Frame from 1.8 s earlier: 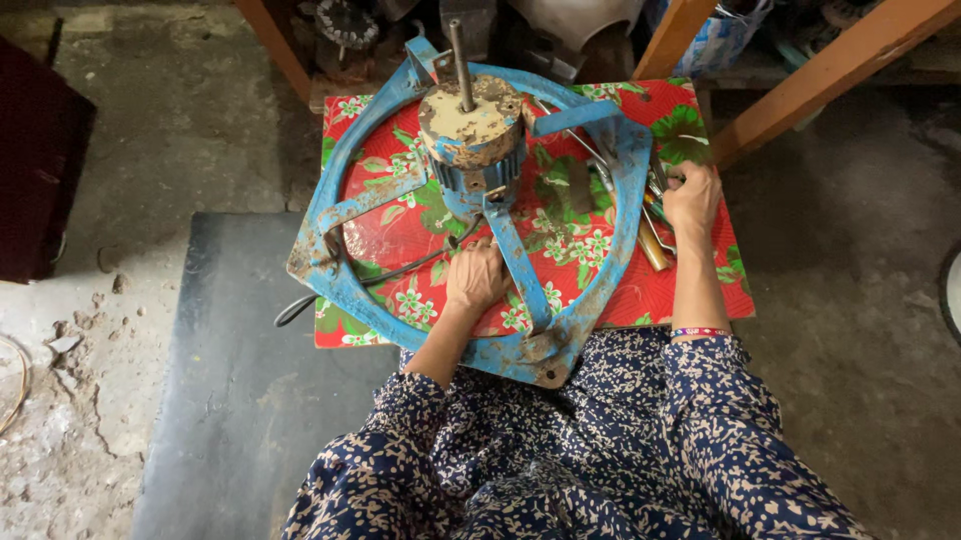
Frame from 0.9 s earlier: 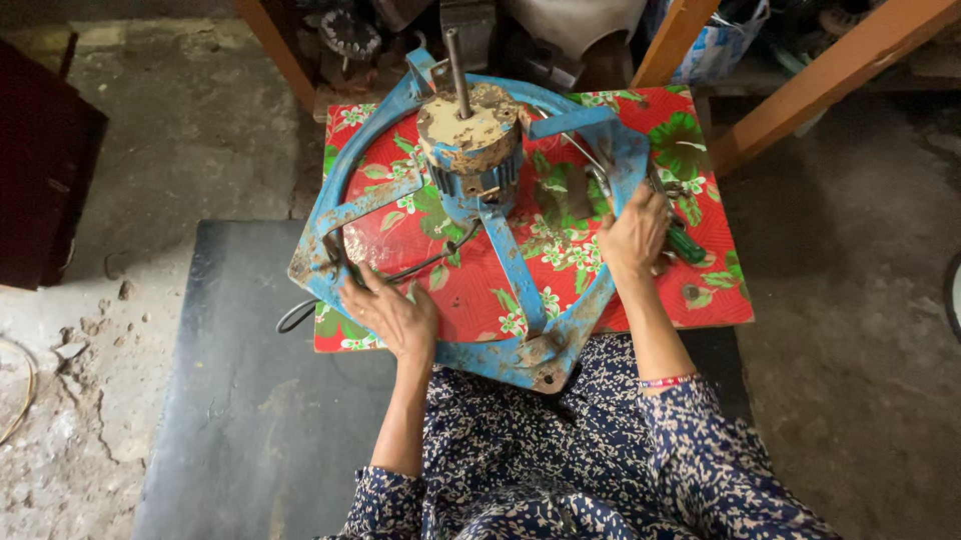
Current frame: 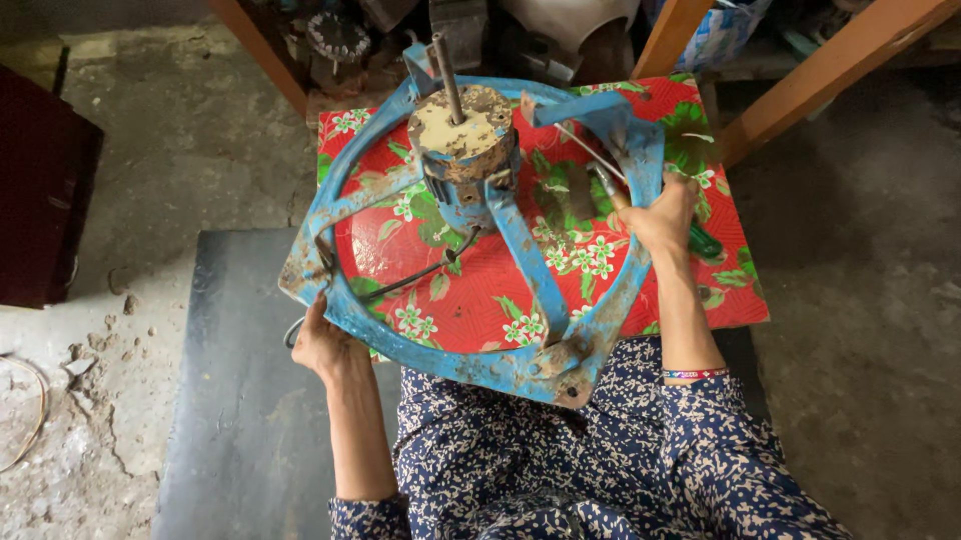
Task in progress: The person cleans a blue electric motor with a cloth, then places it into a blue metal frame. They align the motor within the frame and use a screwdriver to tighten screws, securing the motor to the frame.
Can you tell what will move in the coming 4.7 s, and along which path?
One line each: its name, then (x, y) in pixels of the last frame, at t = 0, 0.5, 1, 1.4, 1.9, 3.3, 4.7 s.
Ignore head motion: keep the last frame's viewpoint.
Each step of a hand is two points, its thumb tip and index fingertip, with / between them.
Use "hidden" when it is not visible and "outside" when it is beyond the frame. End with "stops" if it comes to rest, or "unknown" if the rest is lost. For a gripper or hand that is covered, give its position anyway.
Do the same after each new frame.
blue metal ring frame: (478, 235) (459, 225) (401, 198) (371, 169) (372, 162) (919, 177) (546, 196)
left hand: (323, 299)/(325, 296) (329, 283)/(301, 266) (293, 287)/(260, 230) (311, 279)/(256, 204) (321, 255)/(262, 173) unknown
right hand: (615, 206)/(642, 186) (617, 208)/(634, 193) (588, 205)/(603, 191) (632, 144)/(643, 136) (550, 262)/(582, 203) (649, 198)/(650, 155) (433, 220)/(434, 201)

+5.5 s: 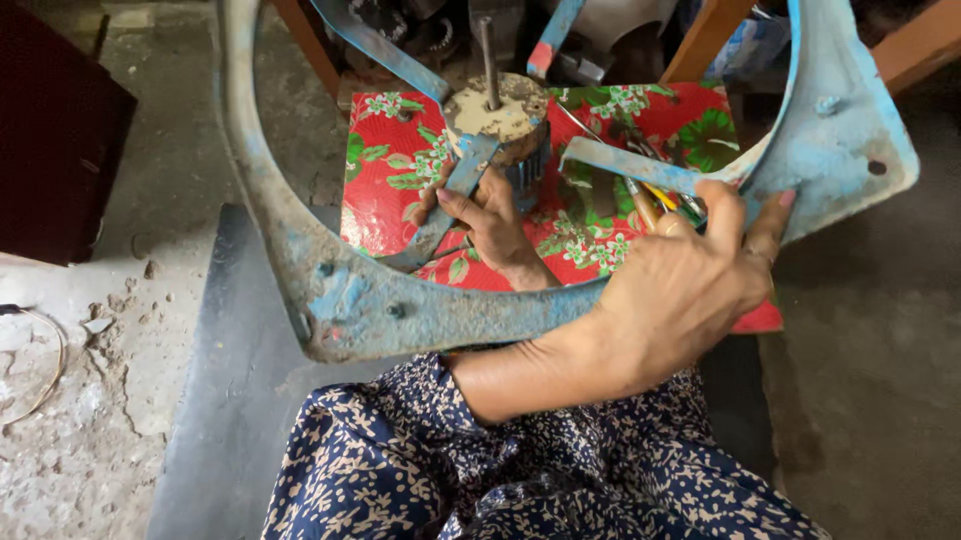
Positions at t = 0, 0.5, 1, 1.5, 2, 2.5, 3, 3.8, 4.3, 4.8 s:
blue metal ring frame: (541, 165) (525, 175) (517, 165) (522, 155) (537, 122) (520, 114) (522, 138) (510, 147) (504, 137) (504, 126)
left hand: (729, 259)/(773, 188) (728, 250)/(775, 181) (712, 243)/(746, 197) (735, 217)/(743, 169) (508, 290)/(493, 263) (484, 158)/(468, 126) (483, 200)/(471, 176) (498, 236)/(488, 206) (485, 218)/(486, 204) (475, 230)/(469, 213)
right hand: (442, 193)/(441, 180) (444, 197)/(444, 187) (505, 218)/(505, 217) (667, 212)/(652, 188) (756, 163)/(730, 148) (751, 136)/(722, 155) (729, 133)/(715, 148) (704, 112)/(691, 114) (682, 67)/(682, 78) (651, 121)/(682, 101)

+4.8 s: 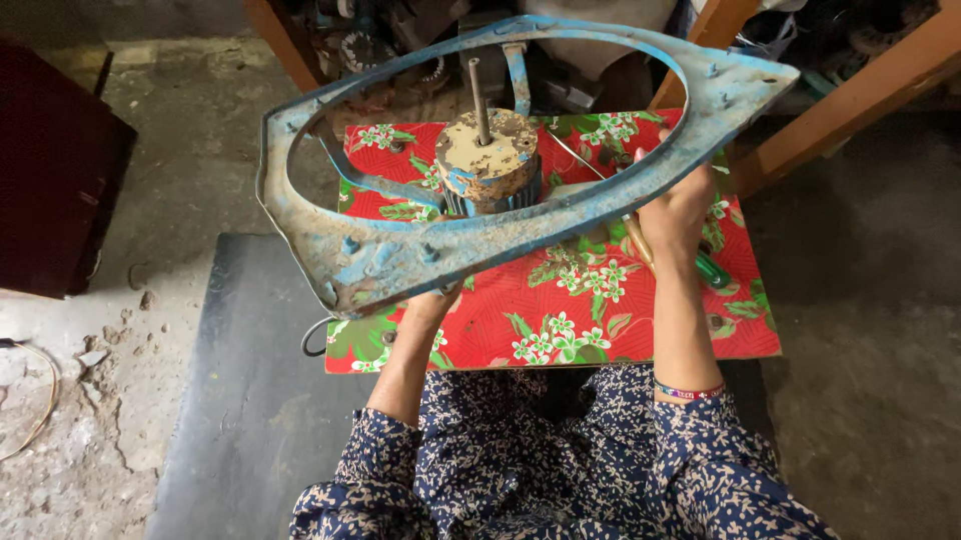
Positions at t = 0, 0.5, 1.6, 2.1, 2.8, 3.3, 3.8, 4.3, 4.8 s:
blue metal ring frame: (495, 158) (499, 144) (506, 149) (506, 135) (511, 160) (507, 158) (519, 147) (508, 154) (482, 145)
blue electric motor: (490, 168) (490, 168) (495, 190) (498, 188) (496, 176) stops
left hand: (469, 258)/(463, 241) (483, 250)/(475, 230) (515, 238)/(492, 158) (511, 233)/(504, 166) (499, 198)/(499, 156) (508, 200)/(509, 150) (518, 199)/(517, 155) (511, 205)/(516, 155) (506, 192)/(513, 153)
right hand: (639, 151)/(668, 131) (513, 222)/(526, 163) (506, 206)/(503, 164) (506, 226)/(502, 165) (496, 223)/(504, 150) (523, 208)/(542, 151) (707, 106)/(792, 95) (671, 83)/(783, 41) (627, 14)/(628, 38)

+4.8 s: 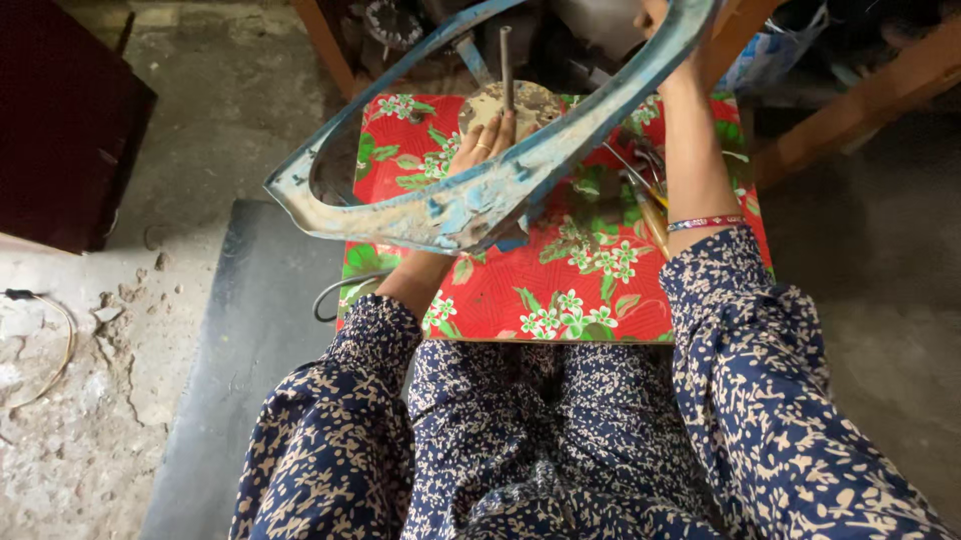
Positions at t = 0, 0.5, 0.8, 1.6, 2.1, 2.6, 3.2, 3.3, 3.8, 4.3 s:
blue metal ring frame: (495, 120) (489, 100) (483, 93) (512, 118) (510, 100) (515, 102) (511, 101) (497, 94) (487, 89) (473, 96)
left hand: (516, 165)/(526, 125) (528, 165)/(534, 115) (530, 177)/(541, 131) (513, 183)/(524, 135) (511, 201)/(526, 143) (522, 206)/(537, 151) (533, 193)/(557, 149) (532, 191)/(559, 150) (516, 189)/(533, 138) (519, 189)/(533, 127)
right hand: outside/(649, 17) (603, 146)/(614, 121) (473, 210)/(520, 167) (547, 179)/(574, 151) (535, 156)/(587, 125) (561, 164)/(611, 135) (594, 147)/(625, 80) (599, 139)/(633, 72) (519, 214)/(541, 182) (510, 225)/(529, 194)

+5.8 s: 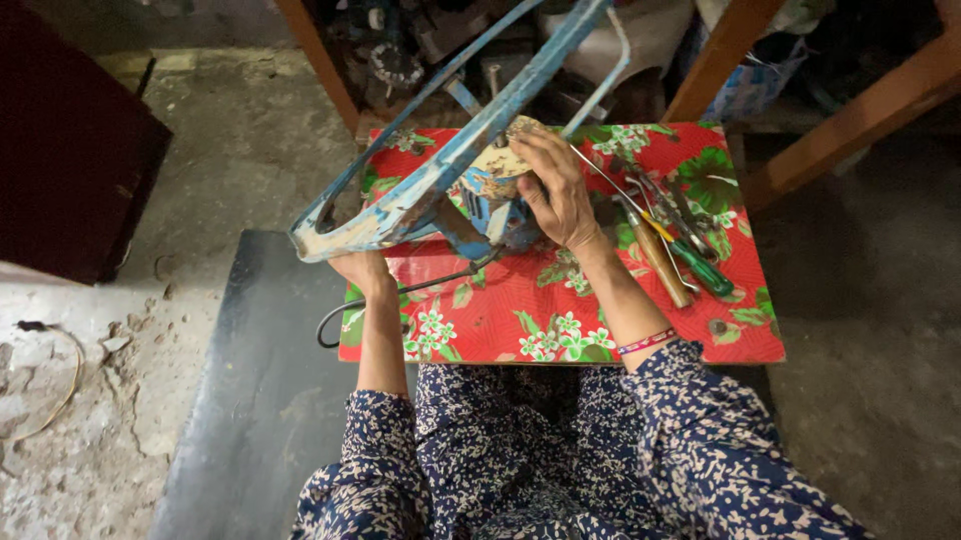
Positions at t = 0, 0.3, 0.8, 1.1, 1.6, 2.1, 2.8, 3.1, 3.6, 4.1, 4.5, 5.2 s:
blue metal ring frame: (458, 135) (467, 130) (488, 135) (495, 122) (495, 121) (497, 129) (510, 152) (528, 154) (529, 162) (531, 158) (535, 158) (514, 156)
blue electric motor: (503, 183) (508, 184) (511, 178) (512, 175) (507, 175) (506, 174) (505, 170) (507, 174) (510, 177) stops
left hand: (365, 218)/(342, 215) (362, 208)/(353, 207) (357, 170)/(330, 169) (341, 152)/(327, 143) (361, 135)/(333, 125) (334, 133)/(326, 127) (348, 101)/(328, 87) (385, 32)/(377, 22) (385, 86)/(388, 71) (509, 283)/(476, 188) (531, 206)/(535, 161) (527, 198)/(527, 164)
right hand: (521, 180)/(516, 143) (516, 227)/(520, 142) (509, 214)/(526, 149) (508, 216)/(525, 153) (514, 231)/(517, 146) (529, 211)/(520, 145) (526, 215)/(527, 144) (524, 213)/(532, 150) (515, 202)/(529, 149) (531, 196)/(533, 151) (529, 204)/(539, 152) (640, 245)/(647, 236)

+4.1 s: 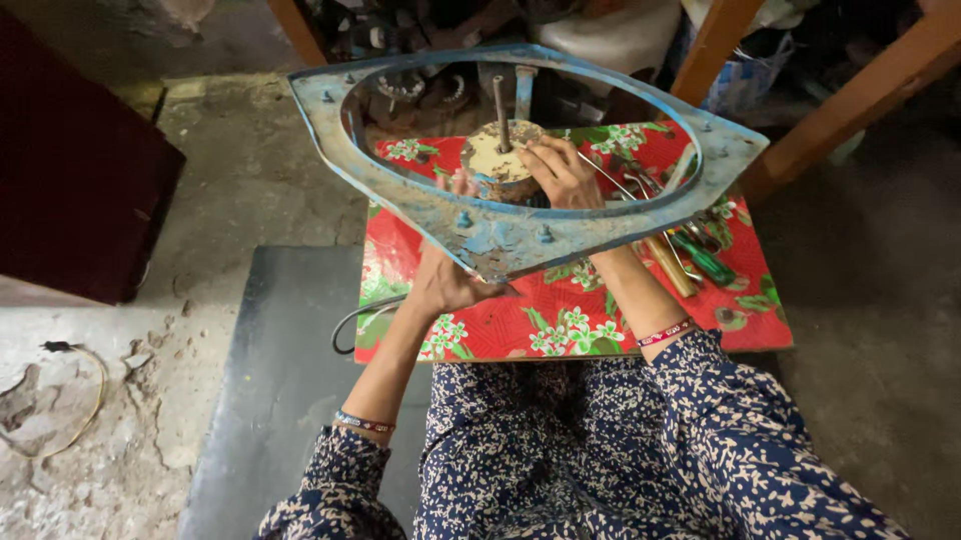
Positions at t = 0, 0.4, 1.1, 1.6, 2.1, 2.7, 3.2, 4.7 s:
blue metal ring frame: (521, 158) (527, 158) (506, 158) (507, 159) (516, 156) (522, 122) (514, 123) (522, 127)
blue electric motor: (508, 175) (515, 177) (510, 176) (511, 170) (510, 178) (506, 190) (503, 187) (499, 194)
left hand: (508, 281)/(470, 189) (526, 205)/(527, 161) (521, 198)/(519, 164) (521, 197)/(518, 162) (525, 206)/(515, 161) (541, 206)/(516, 161) (539, 213)/(529, 173) (535, 214)/(513, 166)
right hand: (525, 195)/(524, 151) (523, 203)/(530, 152) (637, 239)/(643, 229) (685, 227)/(692, 220) (691, 206)/(706, 200) (701, 216)/(706, 203) (639, 221)/(641, 208) (503, 222)/(513, 225)

